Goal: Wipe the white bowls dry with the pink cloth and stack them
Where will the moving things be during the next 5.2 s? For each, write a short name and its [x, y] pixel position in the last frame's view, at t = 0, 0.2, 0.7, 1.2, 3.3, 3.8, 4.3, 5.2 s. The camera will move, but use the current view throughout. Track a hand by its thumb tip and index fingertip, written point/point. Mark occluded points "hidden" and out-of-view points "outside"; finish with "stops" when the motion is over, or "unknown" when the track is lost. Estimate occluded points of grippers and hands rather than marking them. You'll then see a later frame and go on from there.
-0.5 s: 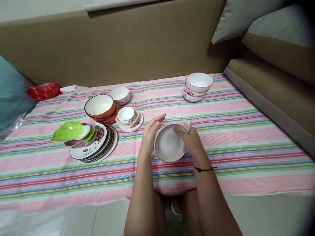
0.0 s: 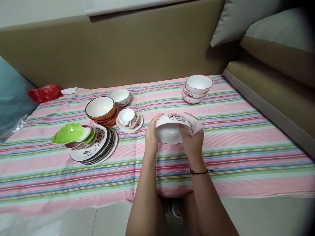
white bowl with red rim: [171, 128] [171, 129] [172, 138] [171, 129] [155, 130] [159, 130] [161, 130] [169, 130]
pale pink cloth: [194, 125] [189, 126] [179, 130] [190, 126] [174, 124] [178, 124] [179, 127] [184, 125]
left hand: [152, 120]/[164, 115] [155, 123]/[165, 118] [168, 126]/[166, 116] [148, 121]/[162, 121] [139, 127]/[145, 119] [142, 127]/[148, 119] [138, 128]/[151, 123] [145, 121]/[153, 118]
right hand: [181, 124]/[180, 115] [178, 127]/[179, 115] [178, 129]/[171, 123] [185, 129]/[180, 116] [163, 134]/[166, 117] [164, 128]/[167, 115] [171, 130]/[166, 118] [183, 130]/[174, 117]

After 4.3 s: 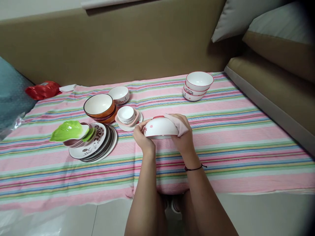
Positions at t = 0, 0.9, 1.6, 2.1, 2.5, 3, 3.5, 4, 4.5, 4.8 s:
white bowl with red rim: [161, 127] [169, 128] [170, 127] [170, 130] [169, 133] [173, 134] [172, 130] [171, 137] [173, 133] [173, 135]
pale pink cloth: [179, 125] [184, 123] [193, 123] [187, 124] [176, 127] [188, 124] [191, 125] [179, 126] [192, 124] [184, 126]
left hand: [137, 126]/[150, 121] [144, 118]/[153, 115] [148, 117]/[162, 115] [152, 120]/[165, 119] [160, 120]/[168, 123] [149, 116]/[157, 113] [155, 117]/[166, 116] [167, 121]/[165, 112] [155, 117]/[168, 119] [166, 121]/[165, 115]
right hand: [170, 128]/[166, 115] [183, 128]/[174, 114] [180, 124]/[181, 109] [180, 129]/[172, 117] [179, 135]/[167, 121] [183, 129]/[176, 118] [178, 128]/[177, 120] [179, 132]/[168, 122] [181, 126]/[179, 120] [178, 129]/[171, 121]

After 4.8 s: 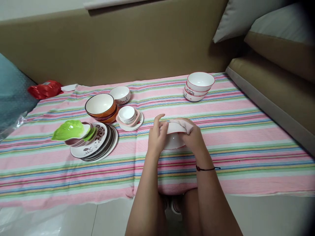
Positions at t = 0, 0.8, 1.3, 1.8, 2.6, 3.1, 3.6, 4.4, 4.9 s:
white bowl with red rim: [174, 135] [169, 134] [167, 134] [160, 125] [162, 126] [163, 126] [161, 125] [162, 128] [153, 124]
pale pink cloth: [185, 126] [183, 136] [182, 142] [189, 111] [172, 122] [169, 130] [173, 127] [172, 131] [193, 113]
left hand: [167, 121]/[166, 115] [152, 116]/[167, 115] [153, 120]/[159, 123] [145, 119]/[154, 114] [153, 119]/[162, 116] [152, 118]/[161, 115] [149, 119]/[157, 119] [144, 121]/[152, 118] [140, 118]/[148, 112]

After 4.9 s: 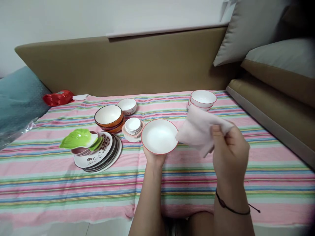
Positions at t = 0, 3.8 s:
pale pink cloth: [201, 130] [166, 139]
left hand: [148, 130]/[155, 125] [139, 129]/[146, 123]

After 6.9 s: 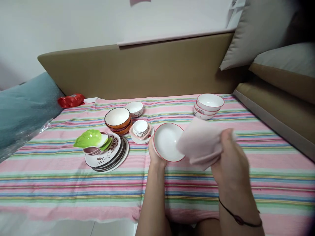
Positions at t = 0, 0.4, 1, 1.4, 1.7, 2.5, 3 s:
white bowl with red rim: [169, 142] [170, 140] [170, 141] [179, 140] [176, 137] [175, 138] [175, 132]
pale pink cloth: [201, 143] [183, 145] [175, 151] [189, 147] [171, 146] [182, 142] [168, 140]
left hand: [156, 132]/[164, 129] [157, 134]/[165, 131] [158, 133]/[163, 133] [166, 131]/[171, 128] [161, 130]/[172, 130] [160, 131]/[171, 128] [158, 133]/[167, 132]
right hand: [227, 130]/[209, 136] [170, 152]/[168, 158] [166, 158]/[163, 157] [183, 134]/[176, 135] [165, 147]/[162, 143] [173, 135]/[167, 138] [169, 144]/[167, 143]

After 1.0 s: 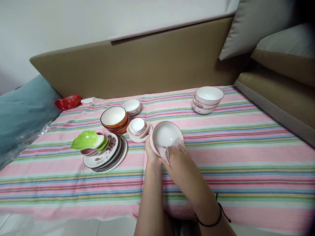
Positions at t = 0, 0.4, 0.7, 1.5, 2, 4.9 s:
white bowl with red rim: [166, 139] [175, 138] [172, 135] [170, 136] [171, 129] [171, 138]
pale pink cloth: [171, 149] [185, 145] [167, 145] [177, 140] [164, 138] [166, 141]
left hand: [154, 131]/[159, 131] [162, 129]/[167, 125] [157, 128]/[168, 127] [156, 129]/[167, 125] [154, 132]/[163, 129] unknown
right hand: [163, 157]/[159, 156] [178, 132]/[172, 133] [160, 146]/[158, 142] [168, 133]/[163, 136] [164, 142]/[163, 141] [162, 137]/[158, 133]

